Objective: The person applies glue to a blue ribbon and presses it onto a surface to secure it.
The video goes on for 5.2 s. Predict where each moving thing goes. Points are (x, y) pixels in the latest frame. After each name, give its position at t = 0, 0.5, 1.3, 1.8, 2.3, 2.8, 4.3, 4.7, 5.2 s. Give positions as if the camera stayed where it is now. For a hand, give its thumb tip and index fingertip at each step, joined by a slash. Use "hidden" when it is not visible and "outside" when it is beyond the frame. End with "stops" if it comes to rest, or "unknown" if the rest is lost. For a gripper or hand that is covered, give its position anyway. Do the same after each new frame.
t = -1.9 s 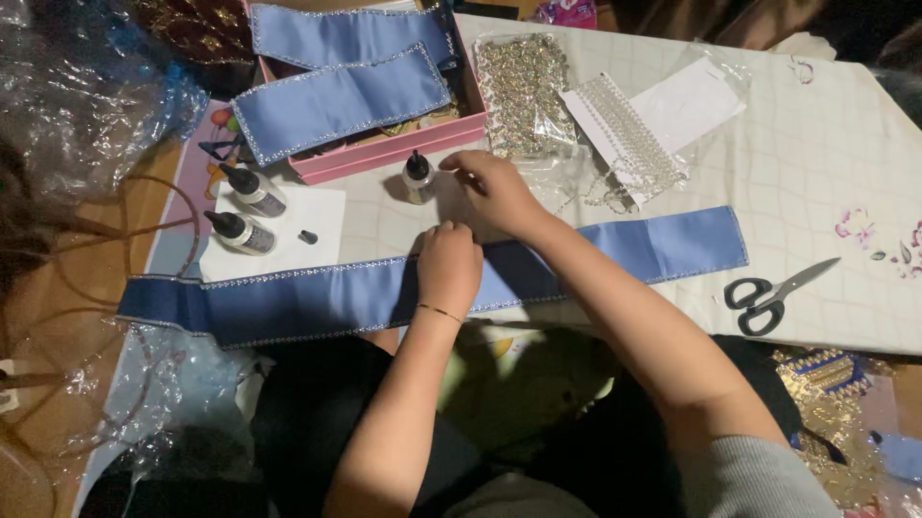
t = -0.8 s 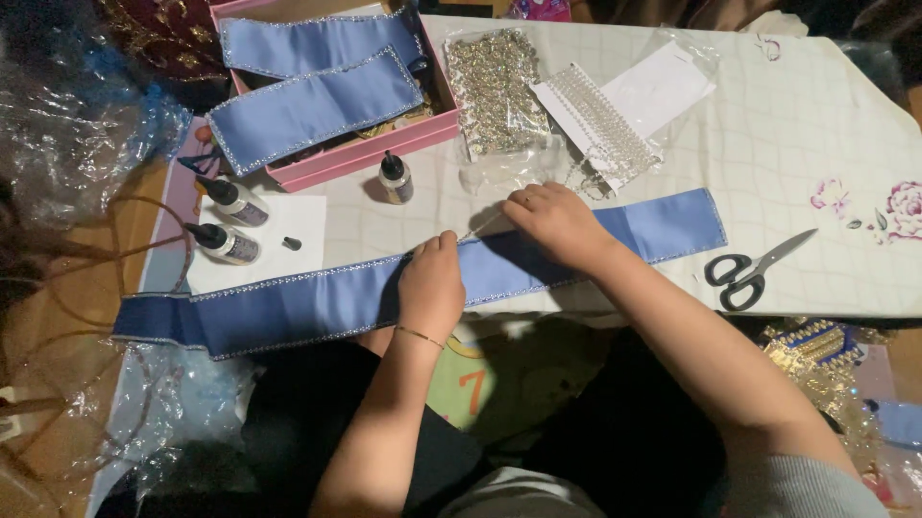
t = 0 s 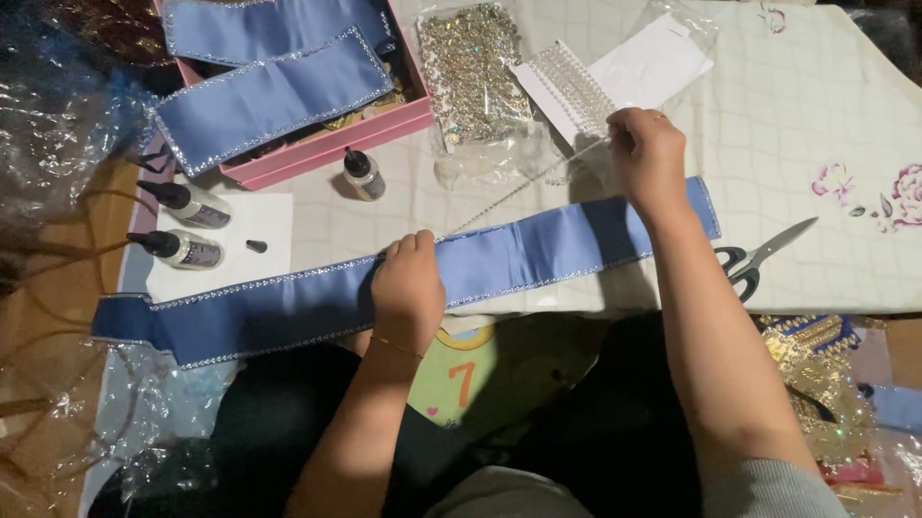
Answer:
silver rhinestone chain: (521, 187) (475, 223) (472, 218) (473, 233) (469, 233) (471, 234) (484, 234) stops
left hand: (421, 262)/(426, 257) (424, 266)/(429, 259) (423, 259)/(430, 255) (423, 258)/(431, 256) (425, 258)/(434, 254) (430, 260)/(436, 253) (451, 301)/(451, 254) (453, 289)/(452, 245) (453, 296)/(451, 244)
right hand: (615, 128)/(610, 120) (535, 204)/(524, 194) (506, 208)/(501, 202) (509, 231)/(511, 226) (503, 234)/(506, 230) (503, 231)/(511, 232) (507, 233)/(524, 233) stops

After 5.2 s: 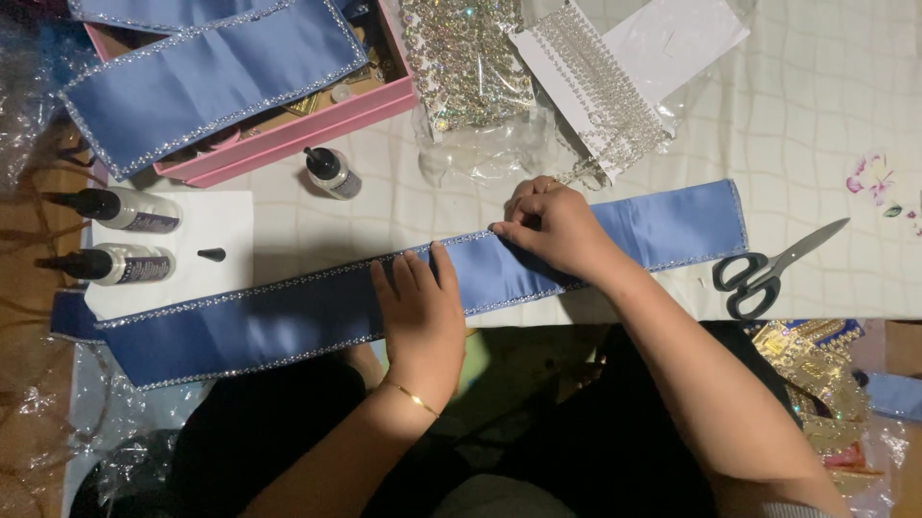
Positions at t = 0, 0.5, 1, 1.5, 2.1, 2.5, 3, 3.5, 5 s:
left hand: (437, 304)/(434, 249) (439, 296)/(436, 248) (439, 289)/(437, 247) (438, 289)/(436, 247) (438, 295)/(439, 247) (443, 289)/(441, 243) (444, 274)/(447, 243) (447, 272)/(456, 233) (448, 271)/(459, 236)

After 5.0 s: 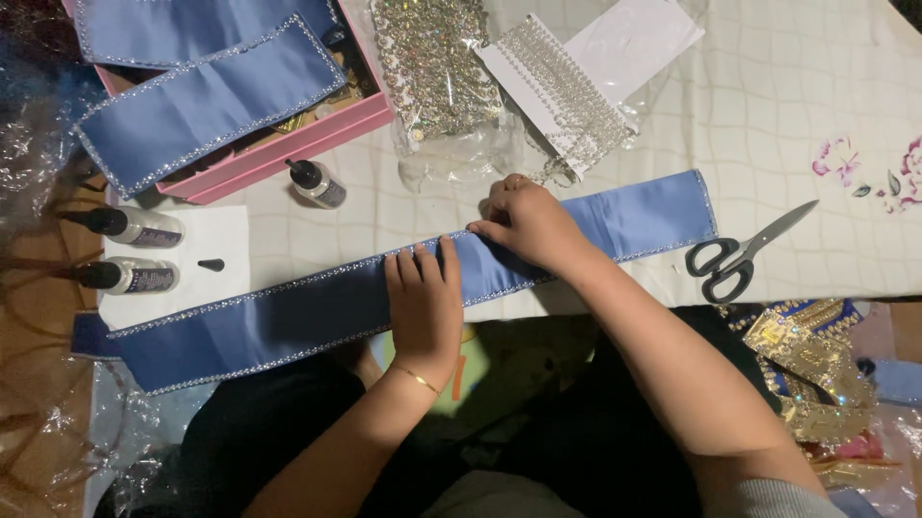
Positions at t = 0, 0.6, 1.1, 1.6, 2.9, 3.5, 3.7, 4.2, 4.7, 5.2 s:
silver rhinestone chain: (461, 233) (454, 233) (462, 231) (463, 230) (464, 228) (461, 229) (461, 230) (456, 230) (446, 233) (438, 236)
right hand: (470, 232)/(492, 228) (474, 230)/(496, 222) (479, 227)/(499, 223) (477, 225)/(493, 220) (480, 230)/(501, 227) (472, 232)/(500, 228) (472, 233)/(497, 227) (472, 232)/(497, 223) (468, 244)/(457, 229) (464, 257)/(441, 238)

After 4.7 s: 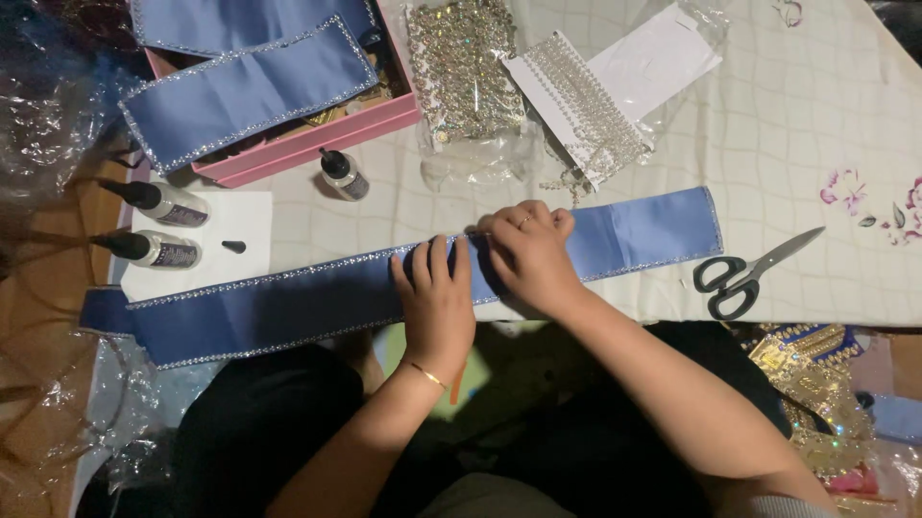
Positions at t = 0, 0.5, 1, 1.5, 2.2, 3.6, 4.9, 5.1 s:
left hand: (453, 272)/(459, 238) (448, 284)/(458, 238) (444, 287)/(451, 235) (437, 283)/(451, 236) (442, 286)/(454, 240) (438, 285)/(456, 238) (440, 278)/(456, 236) (440, 276)/(455, 236)
right hand: (491, 245)/(481, 230) (485, 258)/(465, 238) (513, 235)/(498, 223) (511, 229)/(505, 226) (513, 227)/(518, 221) (498, 226)/(520, 223) stops

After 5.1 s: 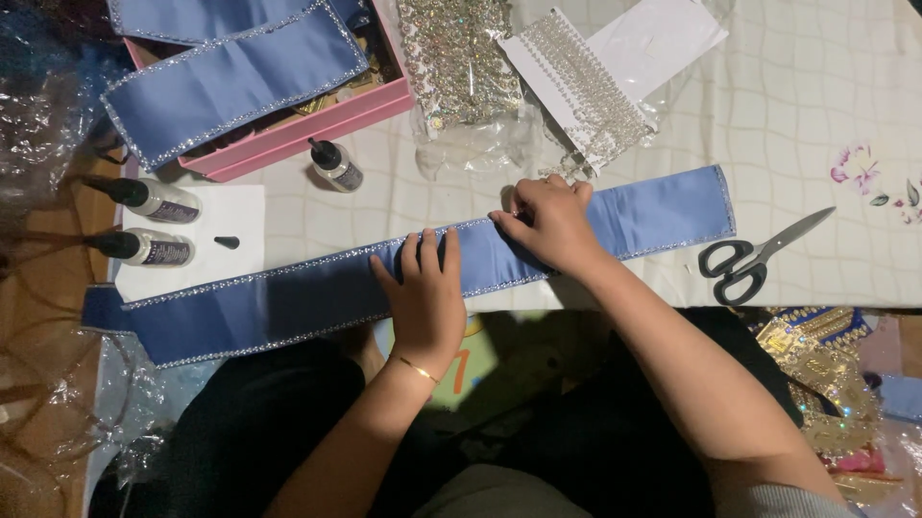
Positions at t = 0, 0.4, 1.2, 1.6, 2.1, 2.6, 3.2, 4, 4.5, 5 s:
left hand: (437, 270)/(452, 229) (440, 269)/(452, 229) (442, 267)/(452, 228) (454, 267)/(459, 237) (475, 275)/(484, 234) (472, 280)/(486, 232) (475, 281)/(486, 242) (481, 275)/(483, 260) (479, 276)/(484, 263) (463, 272)/(471, 253)
right hand: (496, 220)/(518, 216) (495, 220)/(516, 215) (494, 219)/(515, 215) (492, 221)/(512, 217) (490, 222)/(510, 216) (490, 220)/(511, 216) (490, 216)/(508, 206) (501, 243)/(480, 224) stops

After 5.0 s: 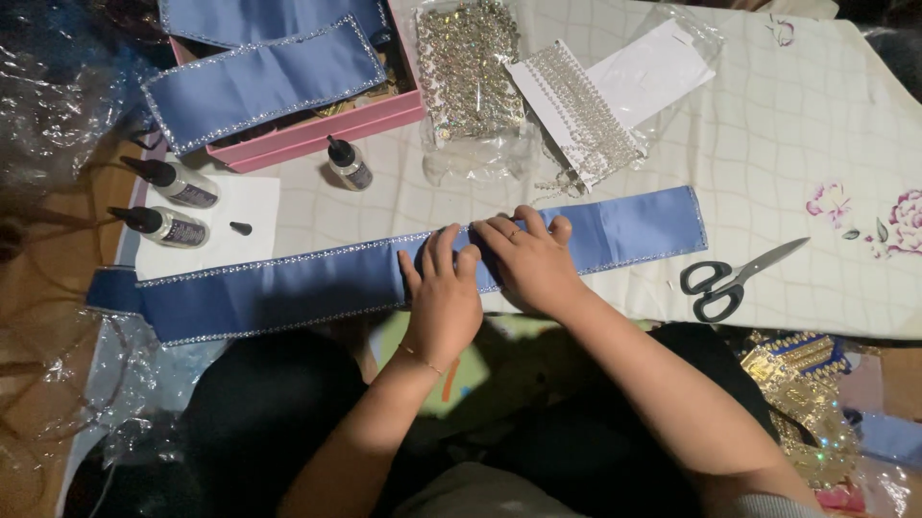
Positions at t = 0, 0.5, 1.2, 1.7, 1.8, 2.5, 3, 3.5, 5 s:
silver rhinestone chain: (467, 226) (432, 237) (430, 239) (427, 242) (428, 240) (427, 240) (452, 231) (457, 230) (473, 229)
left hand: (463, 273)/(472, 254) (414, 294)/(399, 246) (429, 292)/(414, 240) (430, 296)/(419, 243) (431, 296)/(421, 244) (432, 294)/(420, 241) (442, 288)/(444, 240) (447, 285)/(451, 237) (445, 287)/(454, 236)
right hand: (501, 253)/(479, 225) (476, 270)/(451, 237) (464, 266)/(447, 238) (448, 275)/(429, 244) (449, 276)/(431, 244) (455, 279)/(436, 244) (478, 272)/(459, 234) (471, 264)/(454, 230) (504, 265)/(489, 228)

